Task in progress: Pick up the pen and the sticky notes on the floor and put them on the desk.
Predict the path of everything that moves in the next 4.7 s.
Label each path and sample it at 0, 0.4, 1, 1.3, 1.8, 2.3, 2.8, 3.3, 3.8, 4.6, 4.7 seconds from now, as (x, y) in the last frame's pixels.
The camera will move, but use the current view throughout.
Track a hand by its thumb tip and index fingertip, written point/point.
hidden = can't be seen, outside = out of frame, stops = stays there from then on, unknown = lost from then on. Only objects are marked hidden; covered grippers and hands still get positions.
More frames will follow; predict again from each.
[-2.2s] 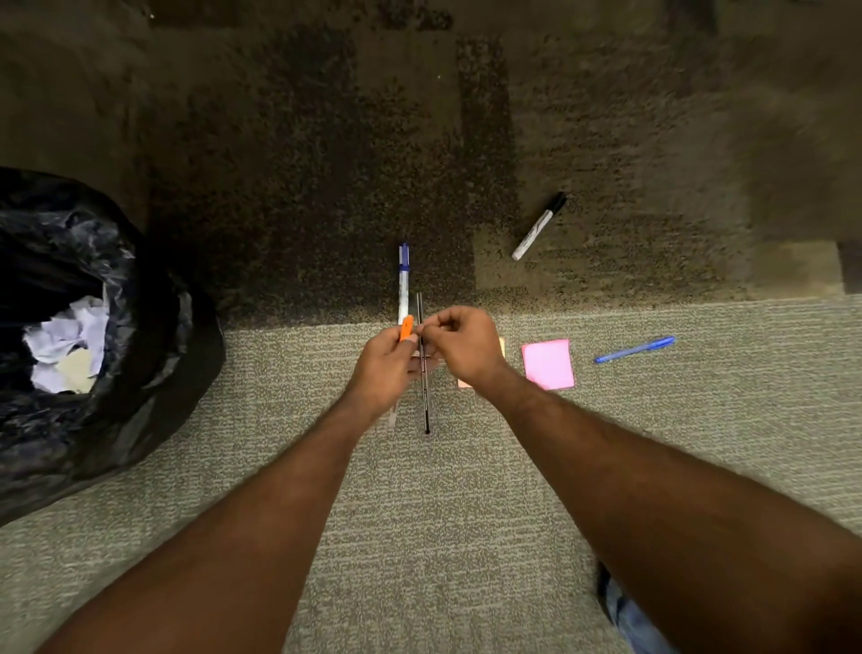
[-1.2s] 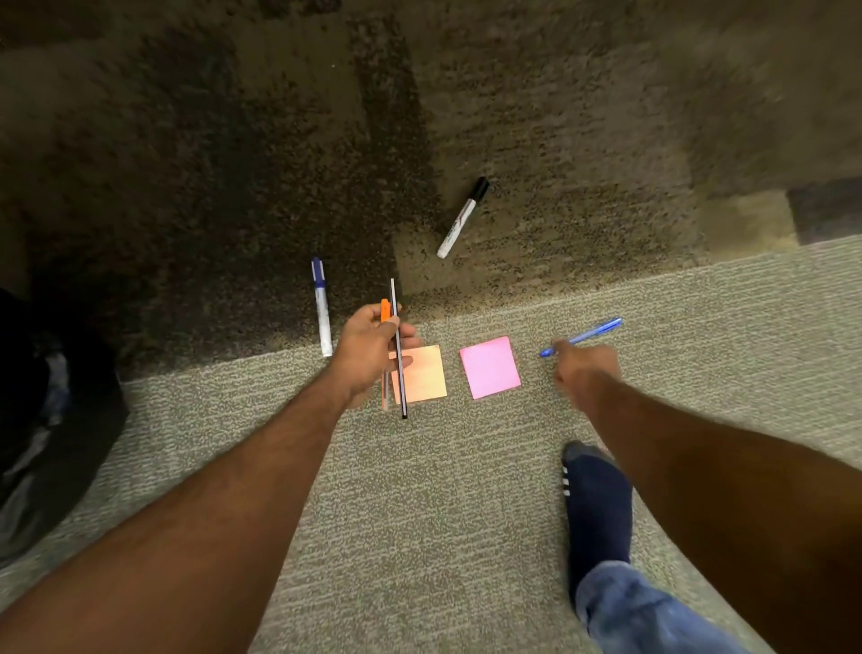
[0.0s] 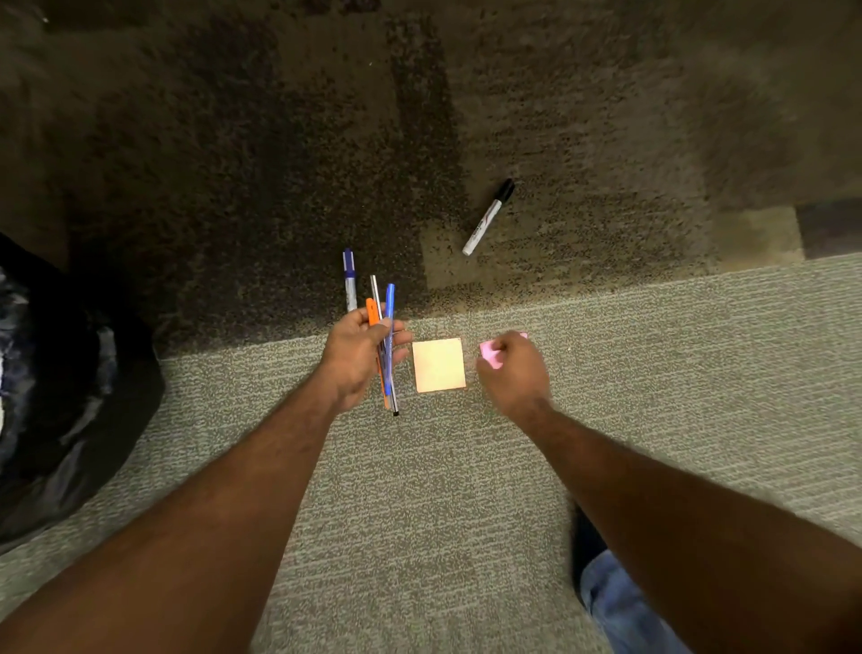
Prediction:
orange pen: (380, 355) (377, 357) (357, 352) (349, 355) (339, 360) (284, 321) hidden hidden hidden hidden hidden
black and silver striped pencil: (385, 345) (382, 349) (364, 347) (356, 349) (343, 351) (292, 306) hidden hidden hidden hidden hidden
blue ballpoint pen: (389, 341) (390, 343) (368, 339) (360, 341) (348, 344) (289, 281) hidden hidden hidden hidden hidden
pink sticky note pad: (498, 356) (507, 361) (461, 364) (448, 364) (438, 362) (468, 279) hidden hidden hidden hidden hidden
pale orange sticky note pad: (439, 364) (439, 364) (439, 364) (439, 364) (416, 368) (410, 248) hidden hidden hidden hidden hidden
left hand: (387, 322)/(395, 315) (383, 327)/(391, 320) (364, 323)/(371, 314) (355, 325)/(362, 317) (344, 328)/(351, 319) (294, 251)/(311, 241) unknown
right hand: (476, 359)/(490, 349) (492, 373)/(538, 362) (458, 380)/(469, 371) (428, 376)/(469, 364) (424, 378)/(453, 356) (456, 292)/(465, 263) unknown

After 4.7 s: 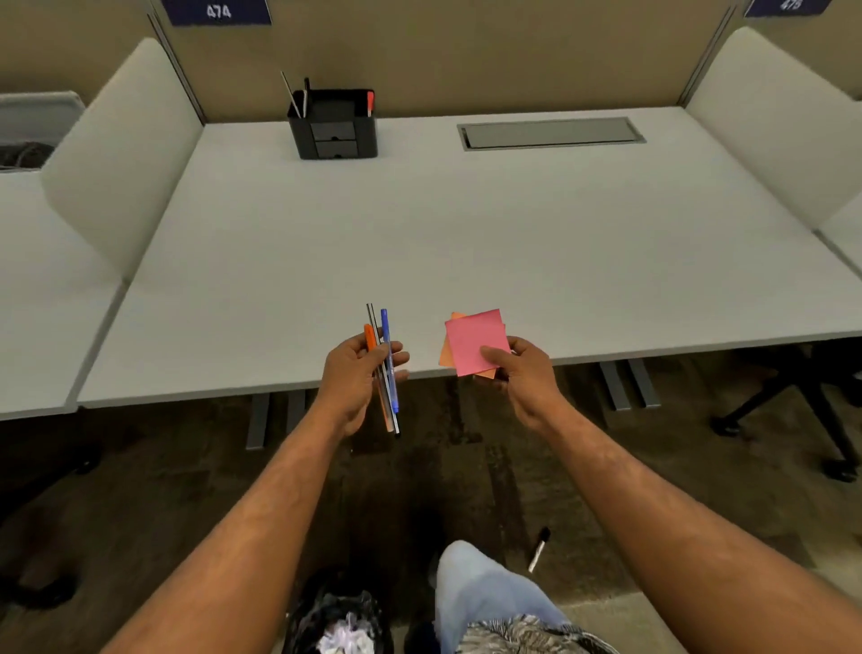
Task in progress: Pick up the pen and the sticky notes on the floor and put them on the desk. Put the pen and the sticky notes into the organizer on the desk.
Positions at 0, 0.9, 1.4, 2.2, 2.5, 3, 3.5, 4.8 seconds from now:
orange pen: (380, 378) (339, 235) (341, 206) (335, 196) (337, 181) (342, 171) (329, 174) (326, 155)
black and silver striped pencil: (384, 369) (342, 228) (344, 201) (338, 191) (340, 176) (345, 166) (331, 169) (356, 135)
blue ballpoint pen: (391, 361) (345, 229) (349, 203) (343, 193) (345, 178) (350, 153) (311, 74) (309, 102)
pink sticky note pad: (477, 341) (405, 178) (376, 77) (353, 99) hidden hidden hidden hidden
pale orange sticky note pad: (465, 345) (399, 173) (377, 76) hidden hidden hidden hidden hidden
left hand: (383, 344)/(389, 337) (339, 199)/(342, 200) (340, 173)/(344, 169) (333, 164)/(337, 162) (334, 150)/(338, 147) (339, 137)/(342, 137) (326, 142)/(328, 139) (324, 121)/(324, 118)
right hand: (481, 348)/(489, 340) (412, 180)/(412, 166) (384, 79)/(387, 67) (364, 78)/(364, 66) (359, 70)/(359, 69) (342, 113)/(342, 122) (308, 45)/(311, 49) (312, 112)/(317, 124)

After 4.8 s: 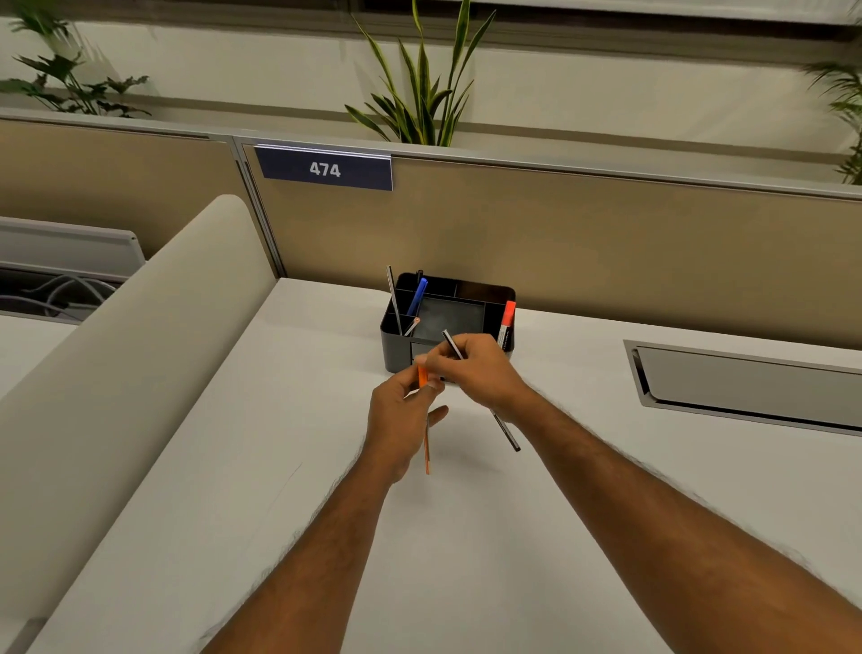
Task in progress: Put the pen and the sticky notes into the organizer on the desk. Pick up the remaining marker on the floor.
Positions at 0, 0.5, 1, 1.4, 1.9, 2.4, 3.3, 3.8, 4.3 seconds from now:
orange pen: (426, 415) (447, 301) (420, 292) (394, 300) (394, 300) (394, 300) (394, 300) (394, 300) hidden
black and silver striped pencil: (481, 391) (505, 292) (475, 291) (462, 263) (419, 280) (420, 304) (420, 304) (420, 304) hidden
left hand: (436, 376)/(437, 360) (417, 376)/(402, 367) (400, 391)/(395, 378) (404, 394)/(400, 383) (403, 395)/(400, 386) (417, 402)/(412, 392) outside outside unknown
right hand: (419, 357)/(424, 369) (466, 252)/(464, 264) (432, 259)/(435, 265) (463, 210)/(455, 216) (422, 243)/(424, 243) (466, 287)/(472, 285) outside outside unknown

